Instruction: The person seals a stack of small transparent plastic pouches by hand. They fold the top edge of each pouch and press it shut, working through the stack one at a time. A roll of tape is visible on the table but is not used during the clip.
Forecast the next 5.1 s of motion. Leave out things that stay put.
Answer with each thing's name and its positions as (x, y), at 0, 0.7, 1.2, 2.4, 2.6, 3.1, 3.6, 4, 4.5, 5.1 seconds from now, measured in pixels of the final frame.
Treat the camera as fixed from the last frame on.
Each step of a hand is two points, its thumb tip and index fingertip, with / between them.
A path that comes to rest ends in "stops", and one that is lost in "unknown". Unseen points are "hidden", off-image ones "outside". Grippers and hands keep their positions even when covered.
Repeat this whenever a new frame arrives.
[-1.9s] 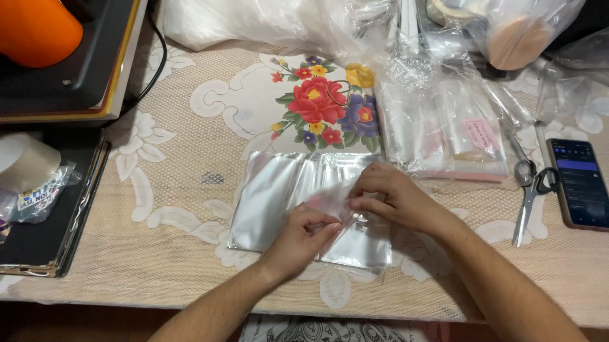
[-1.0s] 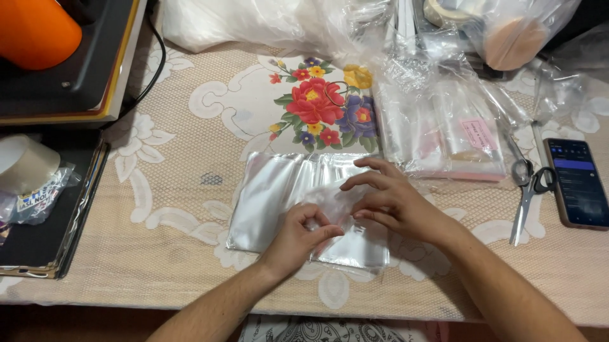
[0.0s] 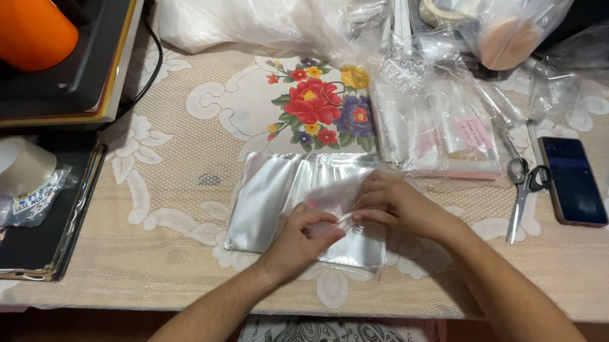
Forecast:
left hand: (344, 233)/(341, 221) (337, 226)/(337, 222) (336, 222)/(330, 224) (336, 225)/(346, 212) (339, 228)/(340, 218) (336, 226)/(338, 221) (337, 224)/(335, 220) (324, 224)/(341, 214) (342, 226)/(338, 223) (342, 226)/(344, 217)
right hand: (350, 218)/(355, 219) (351, 221)/(352, 199) (356, 230)/(358, 197) (366, 248)/(367, 235) (353, 225)/(359, 224) (358, 241)/(352, 214) (340, 196)/(340, 197) (369, 252)/(369, 239) (343, 200)/(348, 197) (354, 233)/(362, 230)

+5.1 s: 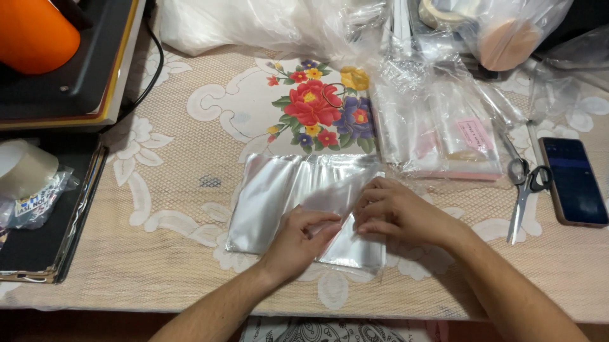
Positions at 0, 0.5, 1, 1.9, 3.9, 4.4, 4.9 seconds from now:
left hand: (341, 227)/(343, 218) (336, 232)/(343, 222) (350, 248)/(342, 225) (352, 254)/(345, 222) (331, 224)/(341, 219) (330, 224)/(340, 215) (342, 229)/(341, 222)
right hand: (353, 234)/(362, 232) (355, 250)/(359, 229) (346, 215)/(356, 213) (349, 218)/(353, 220) unknown

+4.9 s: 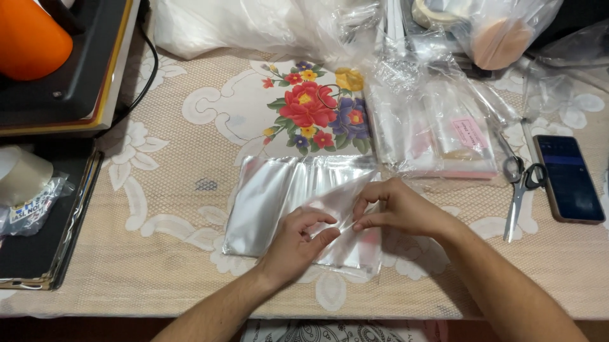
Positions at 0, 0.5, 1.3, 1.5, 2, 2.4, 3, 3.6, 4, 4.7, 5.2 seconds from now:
left hand: (338, 228)/(338, 221) (332, 225)/(335, 223) (323, 219)/(333, 221) (328, 222)/(334, 217) (332, 226)/(333, 224) (325, 220)/(324, 180) (340, 232)/(336, 219) (337, 223)/(336, 220) (331, 223)/(328, 214) (342, 235)/(337, 222) (330, 226)/(324, 203)
right hand: (354, 226)/(352, 222) (346, 209)/(339, 212) (341, 204)/(333, 198) (337, 213)/(335, 198) (345, 197)/(342, 191) (365, 247)/(365, 242) (331, 201)/(343, 212) (319, 198)/(325, 197) (368, 248)/(365, 241) (324, 200)/(337, 207) (370, 257)/(362, 239)

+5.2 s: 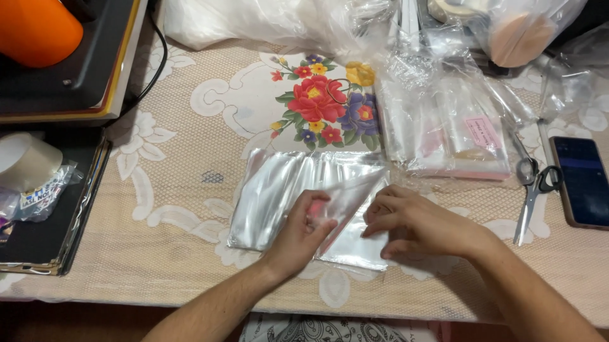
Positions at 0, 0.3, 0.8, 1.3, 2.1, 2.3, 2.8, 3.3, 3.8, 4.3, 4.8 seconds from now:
left hand: (336, 223)/(330, 200) (339, 222)/(346, 212) (343, 228)/(339, 224) (340, 226)/(345, 216) (347, 232)/(338, 226) (345, 230)/(334, 228) (329, 214)/(323, 184) (340, 223)/(338, 220) (339, 221)/(344, 211) (344, 222)/(346, 222) (339, 222)/(333, 217)
right hand: (376, 256)/(368, 237) (357, 240)/(357, 235) (347, 212)/(350, 207) (354, 232)/(357, 228) (350, 222)/(351, 200) (350, 225)/(355, 218) (350, 213)/(346, 215) (351, 215)/(350, 204) (359, 234)/(365, 230) (340, 204)/(342, 205) (376, 265)/(364, 243)

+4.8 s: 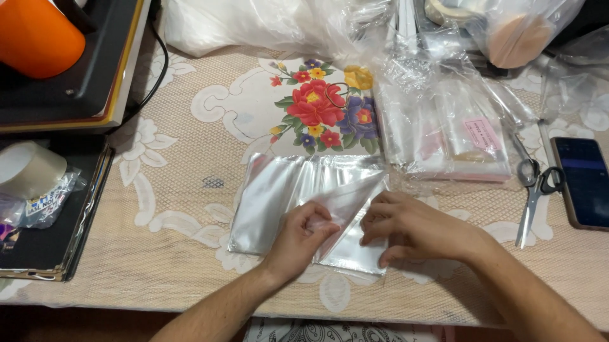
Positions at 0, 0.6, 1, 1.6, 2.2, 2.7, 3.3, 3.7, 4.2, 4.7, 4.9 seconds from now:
left hand: (338, 225)/(332, 220) (350, 244)/(342, 229) (342, 234)/(339, 228) (346, 236)/(332, 230) (337, 231)/(348, 206) (332, 228)/(345, 218) (342, 235)/(341, 232) (341, 231)/(329, 206) (340, 227)/(346, 220) (349, 246)/(342, 227) (340, 231)/(342, 228)
right hand: (375, 268)/(363, 246) (343, 219)/(344, 220) (371, 244)/(368, 231) (344, 232)/(352, 224) (343, 198)/(343, 191) (360, 244)/(364, 239) (348, 226)/(349, 217) (347, 213)/(347, 211) (379, 259)/(366, 234) (349, 217)/(351, 219) (353, 225)/(348, 211)

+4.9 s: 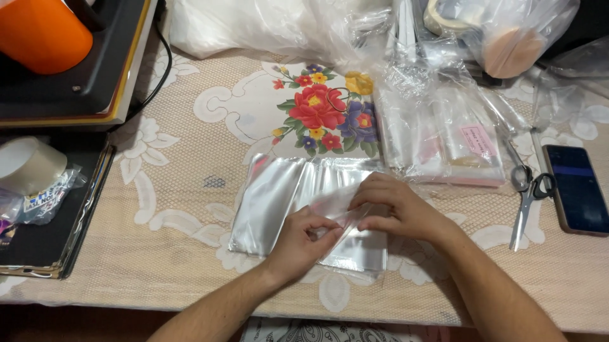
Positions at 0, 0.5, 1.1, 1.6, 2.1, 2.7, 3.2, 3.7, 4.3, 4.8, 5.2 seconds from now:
roll of clear tape: (31, 165) (31, 165) (31, 165) (31, 165) (31, 165) (31, 165) (31, 165) (31, 165) (31, 165) (27, 164) (103, 157)
left hand: (343, 231)/(344, 229) (345, 232)/(335, 233) (340, 223)/(335, 227) (341, 235)/(329, 193) (361, 262)/(332, 203) (311, 215)/(310, 201) (311, 239)/(320, 208) (306, 259)/(297, 217) (193, 173)/(174, 151) (31, 178)/(20, 173) (108, 202)/(100, 188)
right hand: (356, 225)/(350, 212) (355, 218)/(356, 213) (359, 220)/(359, 222) (343, 234)/(337, 184) (362, 231)/(360, 229) (364, 242)/(363, 236) (363, 239)/(365, 235) (359, 240)/(354, 233) (348, 248)/(344, 240) (346, 250)/(352, 244) (348, 245)/(352, 242)

